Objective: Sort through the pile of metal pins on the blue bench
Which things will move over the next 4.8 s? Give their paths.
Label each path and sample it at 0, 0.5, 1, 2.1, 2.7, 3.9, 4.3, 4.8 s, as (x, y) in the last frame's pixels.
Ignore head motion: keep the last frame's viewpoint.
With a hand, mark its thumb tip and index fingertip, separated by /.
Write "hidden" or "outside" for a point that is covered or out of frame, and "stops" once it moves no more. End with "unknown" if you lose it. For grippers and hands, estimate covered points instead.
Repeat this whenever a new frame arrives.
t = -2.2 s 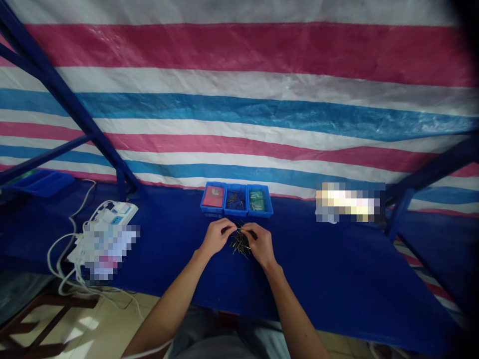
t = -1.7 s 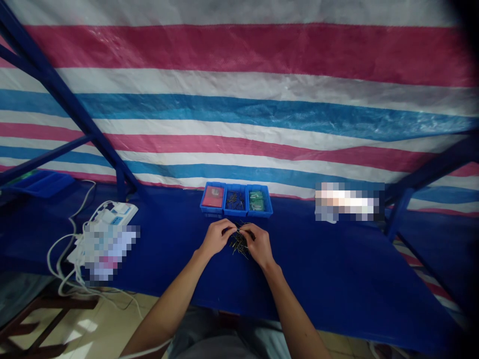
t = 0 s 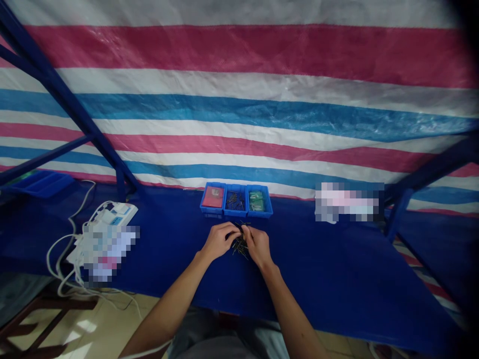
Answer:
thin metal pin: (241, 230) (239, 230) (241, 230) (235, 203) hidden hidden hidden hidden
left hand: (240, 233)/(242, 235) (237, 230)/(239, 233) (238, 230)/(240, 233) (230, 205)/(231, 202) (234, 222)/(235, 224) (238, 229)/(241, 231) stops
right hand: (243, 227)/(244, 240) (243, 230)/(239, 234) (244, 226)/(247, 240) (260, 222)/(257, 221) (253, 223)/(249, 223) (244, 230)/(238, 229) stops

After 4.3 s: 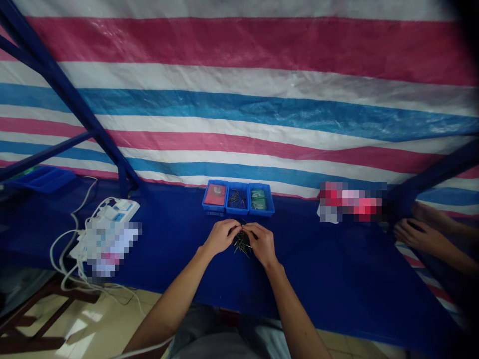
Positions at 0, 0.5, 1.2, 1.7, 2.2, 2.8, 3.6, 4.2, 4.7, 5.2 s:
right hand: (246, 228)/(240, 229) (246, 228)/(241, 230) (246, 227)/(242, 227) (247, 228)/(243, 231) (246, 227)/(244, 233) (246, 227)/(244, 233) (247, 227)/(243, 229) (248, 226)/(246, 232) (248, 225)/(249, 236) (248, 227)/(244, 229)

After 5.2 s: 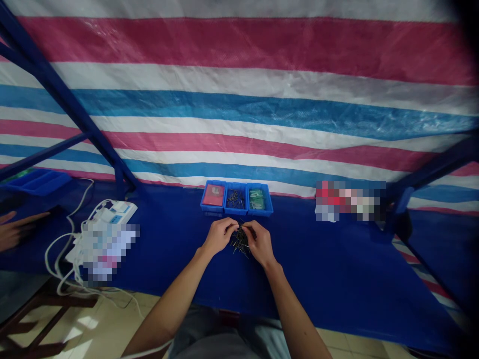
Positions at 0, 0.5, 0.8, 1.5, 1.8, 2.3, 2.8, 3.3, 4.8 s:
thin metal pin: (240, 226) (242, 228) (241, 227) (240, 228) (240, 228) (243, 229) (241, 227) (242, 228) (235, 202)
left hand: (237, 225)/(238, 230) (238, 226)/(240, 230) (238, 227)/(238, 231) (238, 228)/(237, 237) (239, 227)/(239, 235) (240, 229)/(243, 233) (239, 228)/(240, 233) (240, 228)/(242, 232) (231, 204)/(232, 202)
right hand: (246, 227)/(242, 229) (246, 226)/(248, 238) (245, 227)/(244, 236) (243, 230)/(239, 233) (243, 229)/(240, 234) (245, 226)/(246, 239) (245, 228)/(241, 232) (245, 226)/(247, 240) (257, 222)/(254, 223)

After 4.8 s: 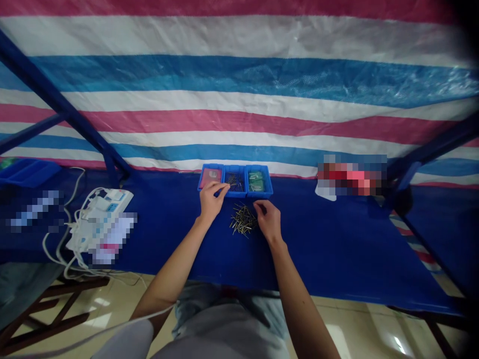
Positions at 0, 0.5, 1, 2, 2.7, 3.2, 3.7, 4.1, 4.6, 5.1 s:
left hand: (229, 187)/(230, 185) (230, 198)/(232, 196) (233, 204)/(236, 201) (237, 209)/(237, 212) stops
right hand: (256, 203)/(253, 204) (248, 210)/(250, 212) (250, 208)/(248, 209) (240, 212)/(238, 212) (243, 211)/(240, 213) (243, 210)/(240, 213) (245, 209)/(243, 215) (246, 208)/(244, 215) (246, 209)/(242, 211) (249, 208)/(245, 209)

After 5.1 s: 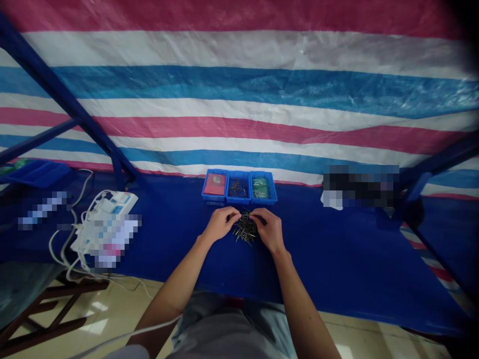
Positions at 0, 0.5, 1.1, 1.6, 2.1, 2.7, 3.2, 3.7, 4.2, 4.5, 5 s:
right hand: (253, 215)/(249, 216) (253, 215)/(249, 217) (253, 216)/(249, 217) (252, 216)/(248, 217) (251, 217)/(247, 218) (247, 218)/(243, 220) (246, 218)/(243, 220) (246, 217)/(246, 223) (248, 214)/(253, 227) stops

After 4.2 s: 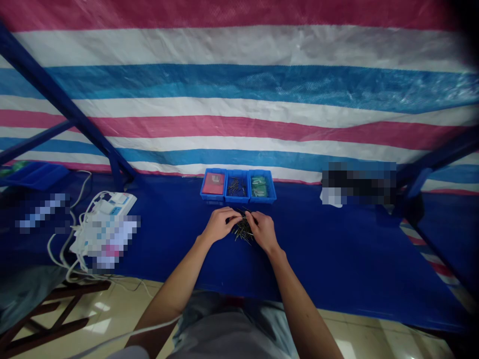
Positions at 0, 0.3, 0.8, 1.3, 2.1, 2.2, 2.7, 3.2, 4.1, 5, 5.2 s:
right hand: (247, 213)/(252, 226) (251, 211)/(256, 225) (250, 212)/(254, 225) (249, 213)/(249, 221) (246, 217)/(244, 217) stops

